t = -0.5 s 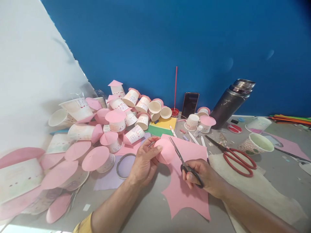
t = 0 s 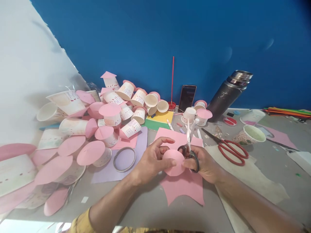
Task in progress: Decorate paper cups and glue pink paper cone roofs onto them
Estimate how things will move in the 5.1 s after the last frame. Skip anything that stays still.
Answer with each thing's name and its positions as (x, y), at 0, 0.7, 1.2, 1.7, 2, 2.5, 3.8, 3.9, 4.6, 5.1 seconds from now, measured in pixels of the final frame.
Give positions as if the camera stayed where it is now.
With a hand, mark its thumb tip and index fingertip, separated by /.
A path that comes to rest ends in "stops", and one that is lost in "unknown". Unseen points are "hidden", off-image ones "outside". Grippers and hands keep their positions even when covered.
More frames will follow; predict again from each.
pink paper cone roof: (173, 162) (180, 156) (176, 153) (172, 150) (171, 148) (174, 157) (180, 155) (182, 148) (187, 140) (171, 149)
black-handled scissors: (189, 146) (196, 140) (194, 142) (185, 145) (185, 146) (186, 156) (187, 160) stops
white glue tube: (195, 122) (195, 122) (195, 122) (195, 122) (195, 122) (195, 122) (195, 122) (195, 122) (195, 122) (203, 126)
left hand: (177, 160)/(172, 142) (179, 156)/(174, 157) (178, 155)/(173, 158) (173, 151)/(171, 157) (170, 148)/(170, 154) (174, 153)/(170, 159) (173, 145)/(175, 150) (175, 144)/(178, 146) (175, 131)/(178, 132) (161, 130)/(177, 138)
right hand: (181, 163)/(181, 157) (187, 151)/(186, 147) (183, 154)/(185, 149) (190, 152)/(193, 154) (190, 153)/(193, 152) (191, 159)/(192, 158) (189, 154)/(193, 159) (192, 148)/(195, 153) (189, 145)/(192, 152) (197, 128)/(200, 121)

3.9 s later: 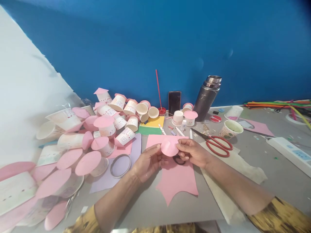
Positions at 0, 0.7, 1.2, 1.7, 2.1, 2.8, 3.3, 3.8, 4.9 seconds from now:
pink paper cone roof: (170, 147) (174, 140) (162, 150) (157, 148) (157, 146) (161, 149) (158, 149) (160, 151) (165, 145)
white glue tube: (184, 124) (184, 124) (190, 126) (185, 122) (168, 144) (168, 145) (167, 145) (165, 149) (170, 143)
left hand: (163, 145)/(167, 146) (162, 133)/(166, 134) (151, 134)/(166, 140) (146, 132)/(163, 136) (145, 131)/(162, 134) (148, 132)/(165, 135) (152, 135)/(163, 138) (150, 135)/(165, 135) (152, 138)/(161, 132)
right hand: (176, 146)/(182, 151) (176, 144)/(180, 150) (185, 129)/(188, 122) (181, 124)/(184, 125) (164, 145)/(166, 144) (164, 145)/(166, 144) (164, 147)/(165, 145) (164, 148)/(165, 148) (165, 142)/(170, 144)

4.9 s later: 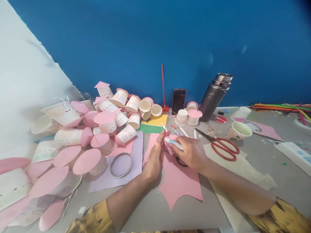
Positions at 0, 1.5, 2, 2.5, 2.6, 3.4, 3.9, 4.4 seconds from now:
pink paper cone roof: (169, 145) (168, 146) (165, 152) (166, 149) (167, 148) (168, 147) (169, 146) (167, 149)
white glue tube: (174, 144) (174, 141) (166, 149) (171, 147) (172, 146) (173, 144) (175, 143) (172, 147)
left hand: (156, 138)/(165, 131) (155, 139)/(167, 133) (152, 132)/(170, 138) (153, 135)/(165, 134) (155, 135)/(165, 136) (165, 145)/(166, 150) (165, 145)/(164, 148) (164, 144)/(162, 136)
right hand: (169, 142)/(174, 145) (169, 142)/(173, 141) (168, 149)/(168, 148) (168, 147)/(173, 147) (169, 146)/(173, 147) (170, 144)/(175, 145) (170, 142)/(178, 144) (168, 147)/(175, 148)

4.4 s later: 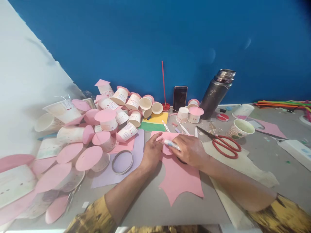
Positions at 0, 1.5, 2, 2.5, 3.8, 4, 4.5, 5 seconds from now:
white glue tube: (173, 145) (174, 145) (177, 142) (176, 140) (192, 121) (193, 122) (191, 128) (194, 122)
left hand: (164, 142)/(163, 134) (158, 135)/(170, 134) unknown
right hand: (169, 144)/(175, 146) (170, 144)/(176, 145) (173, 141)/(180, 148) (172, 139)/(177, 145) (189, 124)/(191, 124) (190, 126)/(192, 126) (191, 127)/(193, 128) (193, 123)/(195, 121)

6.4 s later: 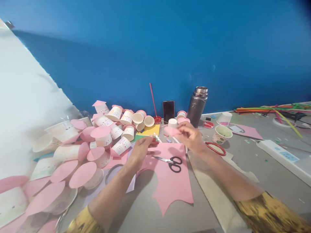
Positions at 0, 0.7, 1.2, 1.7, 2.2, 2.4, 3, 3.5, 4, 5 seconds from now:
pink paper cone roof: (172, 131) (190, 119) (180, 129) (171, 139) (160, 151) (159, 152) (158, 155) stops
decorated white paper cup: (173, 124) (170, 122) (157, 169) (158, 160) (155, 163) stops
left hand: (157, 136)/(158, 140) (172, 121)/(168, 117) (155, 169)/(156, 155) (159, 167)/(158, 146) (152, 150)/(150, 156) (152, 152)/(149, 158) (151, 155)/(149, 159) (155, 156)/(151, 157) (155, 157)/(151, 153) (158, 159)/(158, 148)
right hand: (175, 136)/(177, 137) (195, 118)/(197, 120) (182, 129)/(187, 130) (174, 136)/(179, 137) (163, 148)/(167, 150) (162, 149)/(166, 150) (160, 151)/(162, 149) (161, 152)/(162, 149) (161, 152)/(161, 149) (159, 159)/(157, 147)

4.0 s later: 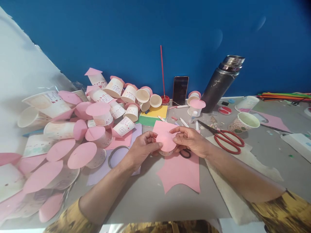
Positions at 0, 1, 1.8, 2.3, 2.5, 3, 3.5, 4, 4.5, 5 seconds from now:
pink paper cone roof: (166, 141) (165, 140) (167, 142) (167, 142) (167, 142) (167, 141) (166, 140) (166, 140) (168, 136) (171, 130)
decorated white paper cup: (166, 153) (167, 151) (166, 153) (165, 153) (166, 153) (166, 153) (166, 153) (167, 153) (169, 151) (166, 145)
left hand: (164, 143)/(158, 138) (167, 145)/(167, 133) (163, 138)/(165, 132) (163, 140)/(165, 133) (164, 142)/(165, 133) (164, 142)/(164, 133) (168, 155)/(159, 124) (168, 151)/(159, 124) (170, 153)/(161, 126) (167, 149)/(162, 128)
right hand: (171, 139)/(170, 134) (169, 145)/(166, 132) (168, 147)/(164, 134) (168, 146)/(165, 135) (168, 145)/(164, 135) (168, 145)/(164, 135) (181, 136)/(174, 129) (184, 136)/(170, 130) (180, 133)/(176, 135) (188, 120)/(191, 124)

